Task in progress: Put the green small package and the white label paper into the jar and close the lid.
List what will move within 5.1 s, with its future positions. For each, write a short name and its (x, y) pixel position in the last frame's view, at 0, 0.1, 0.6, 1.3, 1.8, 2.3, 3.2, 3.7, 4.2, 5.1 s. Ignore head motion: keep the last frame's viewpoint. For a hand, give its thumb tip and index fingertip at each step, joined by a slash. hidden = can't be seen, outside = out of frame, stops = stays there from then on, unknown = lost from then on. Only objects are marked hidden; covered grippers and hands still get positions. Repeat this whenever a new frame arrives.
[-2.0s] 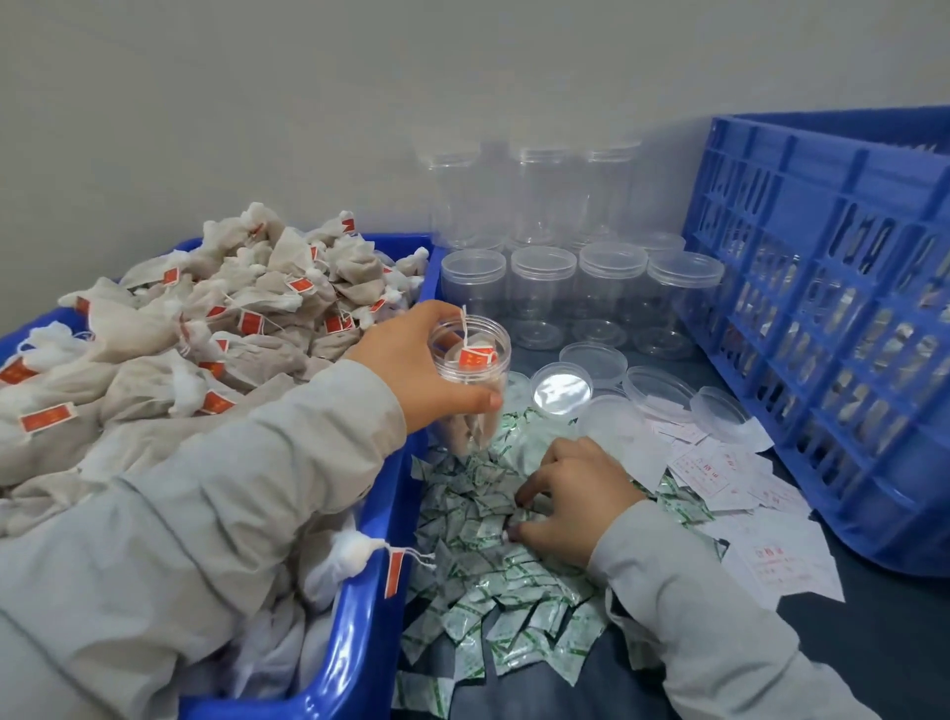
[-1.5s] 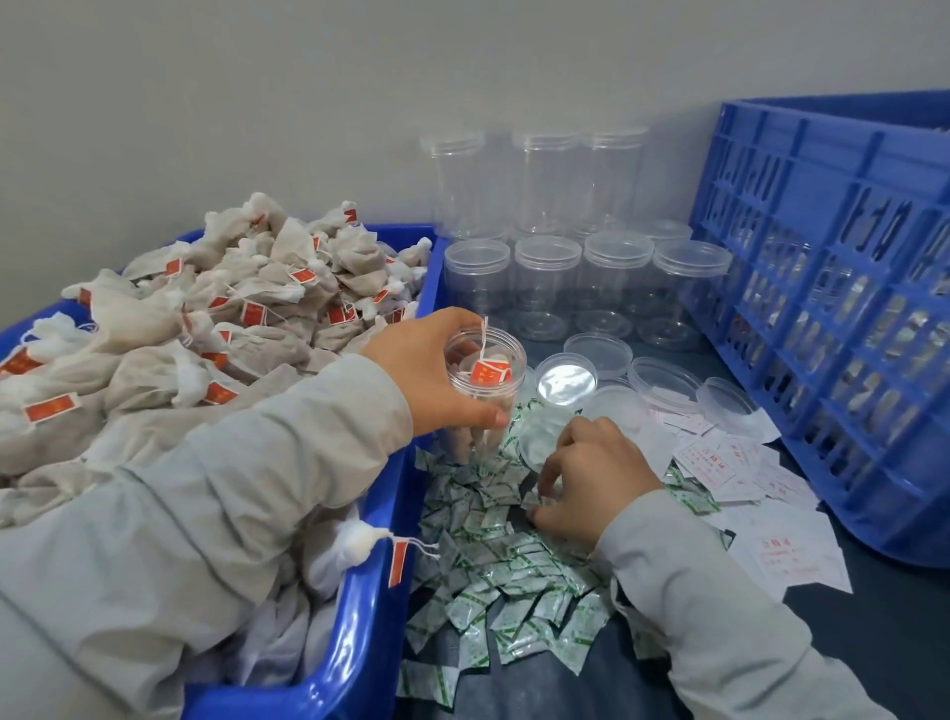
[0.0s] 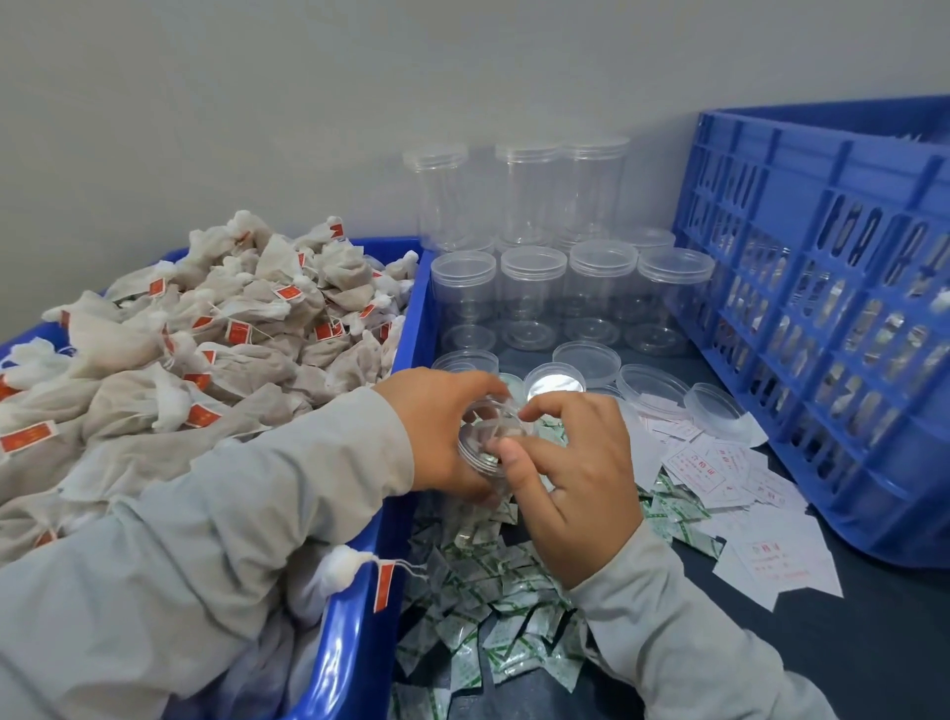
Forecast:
small clear jar of white bags: (484, 468) (484, 468) (486, 470) (484, 471) (485, 471) (482, 469) (485, 472) (488, 469) (494, 457) (765, 351)
white label paper: hidden hidden hidden (685, 478) (620, 421) (489, 441) (488, 440) (495, 444) (498, 418) (812, 269)
left hand: (502, 490)/(513, 387) (501, 490)/(514, 387) (499, 499)/(513, 391) (499, 505)/(512, 386) (500, 498)/(515, 389) (495, 495)/(514, 401) (494, 491)/(516, 395) (498, 478)/(514, 374) (517, 476)/(510, 348) (543, 447)/(508, 309)
right hand: (510, 430)/(498, 443) (499, 433)/(488, 446) (598, 375)/(567, 359) (690, 474)/(697, 471) (569, 391)/(566, 376) (490, 450)/(483, 447) (488, 448)/(476, 457) (478, 459)/(472, 411) (500, 451)/(486, 407) (736, 302)/(761, 151)

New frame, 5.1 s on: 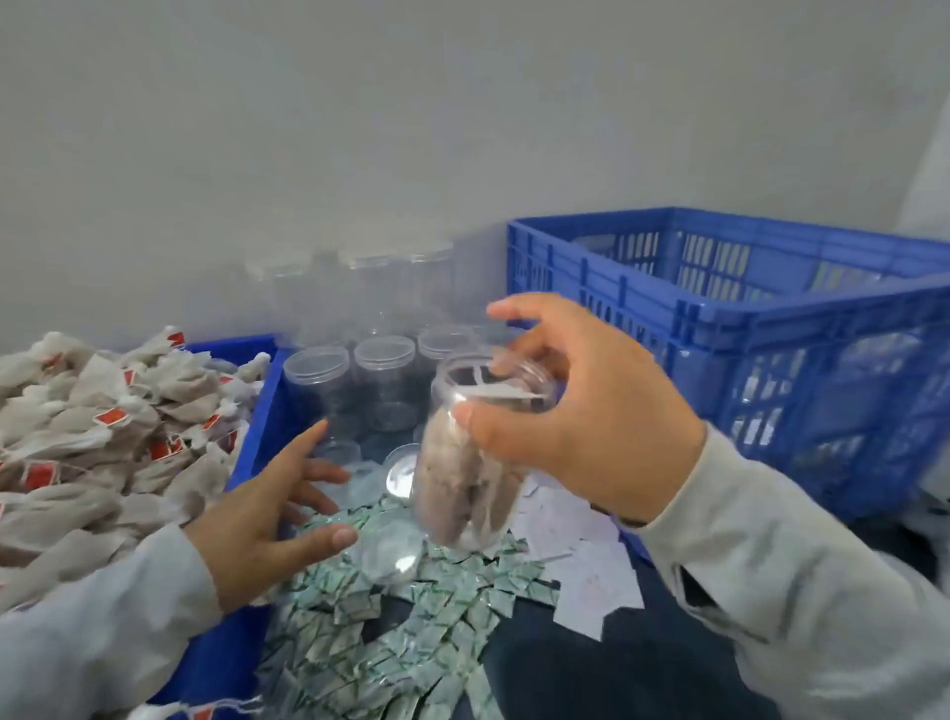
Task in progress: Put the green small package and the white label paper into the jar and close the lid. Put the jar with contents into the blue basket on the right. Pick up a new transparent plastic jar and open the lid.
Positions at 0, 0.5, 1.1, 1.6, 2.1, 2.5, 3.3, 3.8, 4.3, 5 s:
large clear plastic jar: (430, 290) (430, 290) (430, 290) (430, 290) (430, 290) (430, 290) hidden hidden (336, 467) (355, 514)
clear plastic lid: (427, 252) (427, 252) (427, 252) (427, 252) (427, 252) (427, 252) hidden hidden (321, 461) (310, 477)

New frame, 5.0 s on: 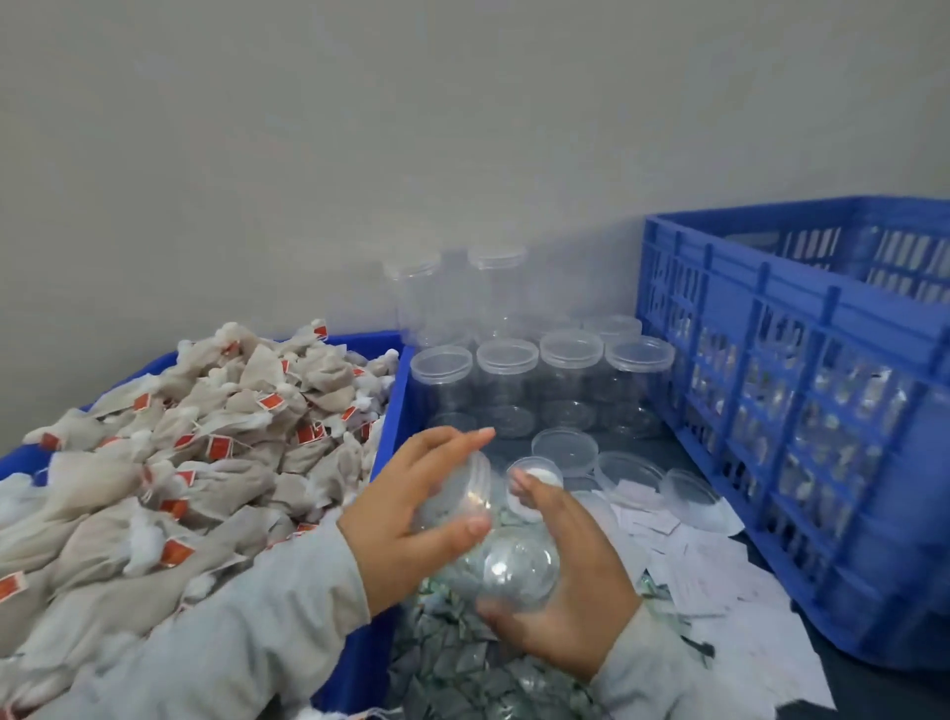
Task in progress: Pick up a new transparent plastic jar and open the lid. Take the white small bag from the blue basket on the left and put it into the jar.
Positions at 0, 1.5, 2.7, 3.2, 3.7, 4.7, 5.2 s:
large clear plastic jar: (497, 542) (520, 524) (518, 524) (550, 501) (529, 540) (539, 512) (525, 519)
clear plastic lid: (453, 494) (472, 506) (462, 506) (425, 447) (425, 447) (432, 489) (432, 489)
left hand: (497, 531)/(501, 425) (496, 609)/(475, 414) (489, 586)/(493, 434) (451, 500)/(440, 415) (449, 480)/(450, 432) (409, 430)/(413, 401) (284, 476)/(281, 436)
right hand: (464, 601)/(502, 463) (509, 552)/(541, 454) (511, 565)/(538, 461) (531, 558)/(550, 452) (542, 606)/(495, 483) (505, 546)/(559, 463) (480, 605)/(534, 470)

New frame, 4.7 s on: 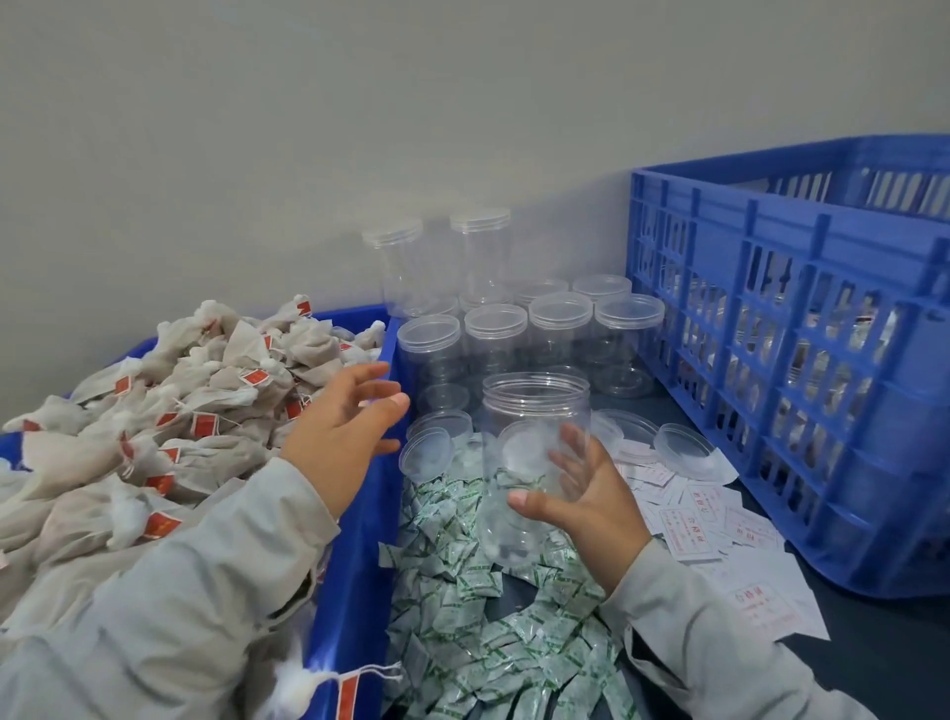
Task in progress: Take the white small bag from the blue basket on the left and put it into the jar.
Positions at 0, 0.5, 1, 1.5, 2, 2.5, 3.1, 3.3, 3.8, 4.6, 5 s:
large clear plastic jar: (531, 468) (515, 472) (491, 496) (460, 501) (439, 523) (441, 525) (465, 503) (464, 502) (460, 505) (446, 524) (446, 522)
white bag with red tag: hidden hidden (293, 529) (295, 478) (383, 424) (408, 495) (456, 524) (455, 523) (453, 526) (450, 551) (450, 564)
white bag with red tag: hidden hidden hidden hidden (285, 552) (285, 552) (285, 552) (283, 556) (311, 437) (414, 494) (472, 545)
left hand: (393, 391)/(396, 361) (272, 449)/(268, 410) (323, 497)/(282, 508) (305, 437)/(298, 431) (369, 366)/(379, 390) (410, 478)/(410, 444) (330, 511)/(327, 493) (329, 555)/(339, 526) (327, 410)/(286, 427) (429, 486)/(426, 474) (366, 417)/(370, 407)
right hand: (498, 502)/(550, 419) (473, 557)/(524, 426) (453, 587)/(495, 461) (412, 597)/(477, 459) (402, 620)/(461, 468) (411, 616)/(462, 469) (436, 594)/(494, 451) (434, 594)/(493, 450) (432, 595)/(492, 456) (421, 613)/(469, 471) (425, 616)/(471, 464)

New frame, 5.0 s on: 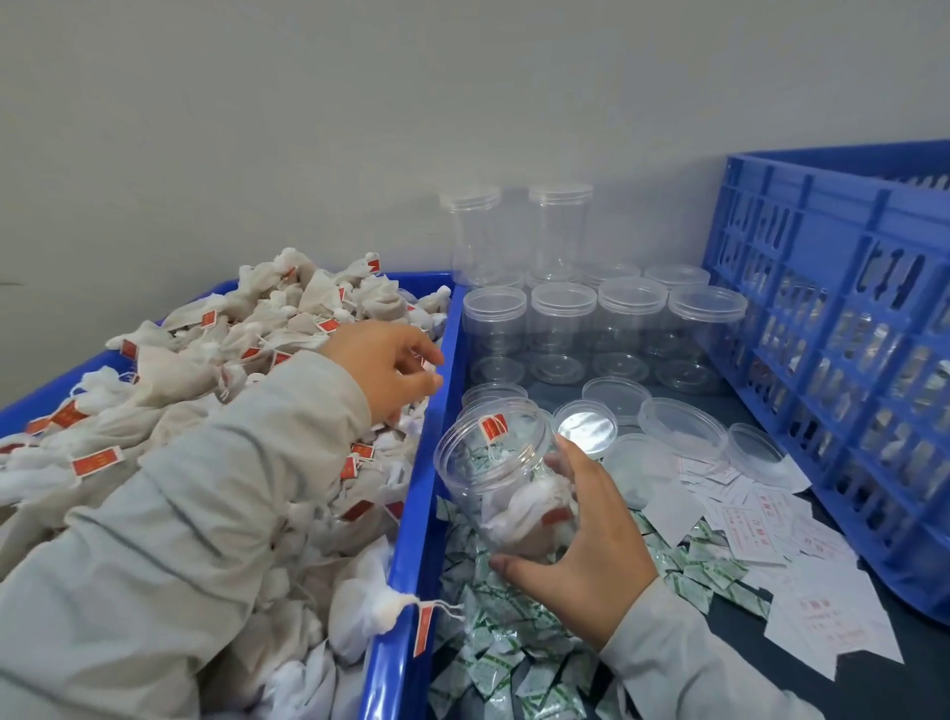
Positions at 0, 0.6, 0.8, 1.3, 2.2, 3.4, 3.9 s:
white bag with red tag: hidden (336, 468) (334, 466) (390, 369) (500, 515) stops
white bag with red tag: hidden hidden hidden hidden hidden (353, 455) (369, 392)
left hand: (443, 373)/(447, 363) (334, 481)/(353, 440) (327, 471)/(334, 439) (408, 341)/(396, 353) (425, 414)/(497, 415) (384, 437)/(386, 438) (392, 349)/(388, 352)

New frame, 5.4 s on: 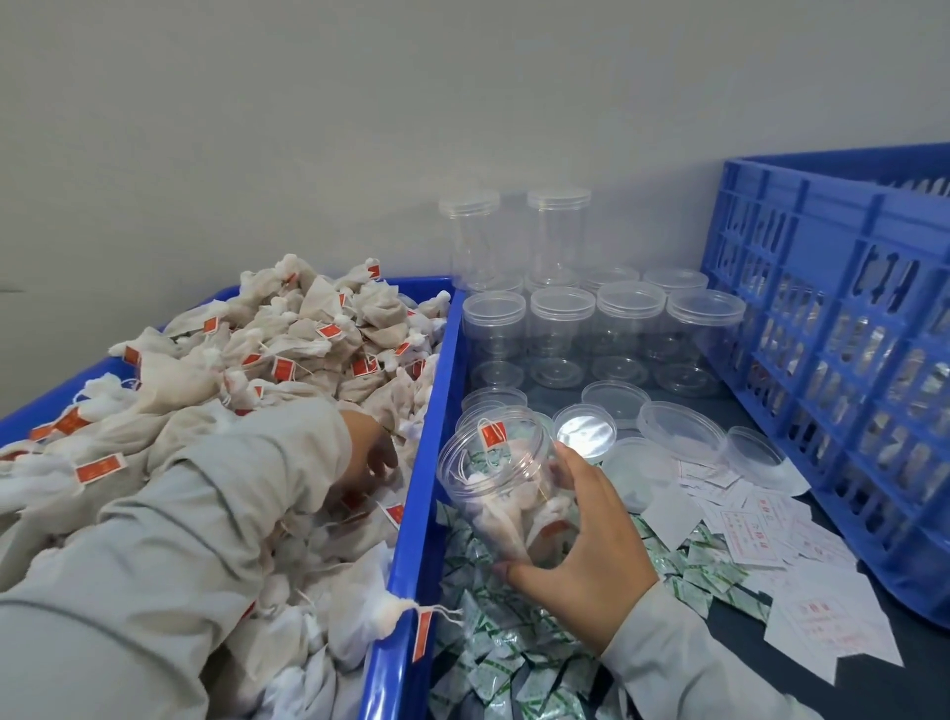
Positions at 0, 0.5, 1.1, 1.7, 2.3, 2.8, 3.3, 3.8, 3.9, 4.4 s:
large clear plastic jar: (512, 488) (511, 489) (511, 491) (509, 490) (515, 495) (557, 462) (542, 446) (531, 444) (526, 440) (534, 451)
white bag with red tag: hidden hidden (369, 484) (356, 403) (510, 488) (545, 462) (541, 453) (531, 451) (526, 447) (532, 457)
left hand: (372, 482)/(394, 460) (380, 483)/(396, 484) (392, 477)/(392, 466) (391, 366)/(394, 367) (522, 445)/(516, 474) (496, 351)/(500, 352) (567, 485)/(532, 358) (562, 476)/(524, 365) (560, 473)/(520, 363) (562, 487)/(533, 372)
right hand: (483, 566)/(542, 436) (482, 568)/(540, 439) (485, 572)/(540, 439) (483, 572)/(542, 436) (487, 563)/(530, 447) (502, 534)/(564, 430) (507, 534)/(547, 413) (605, 487)/(583, 472) (616, 525)/(589, 513) (601, 557)/(581, 541)

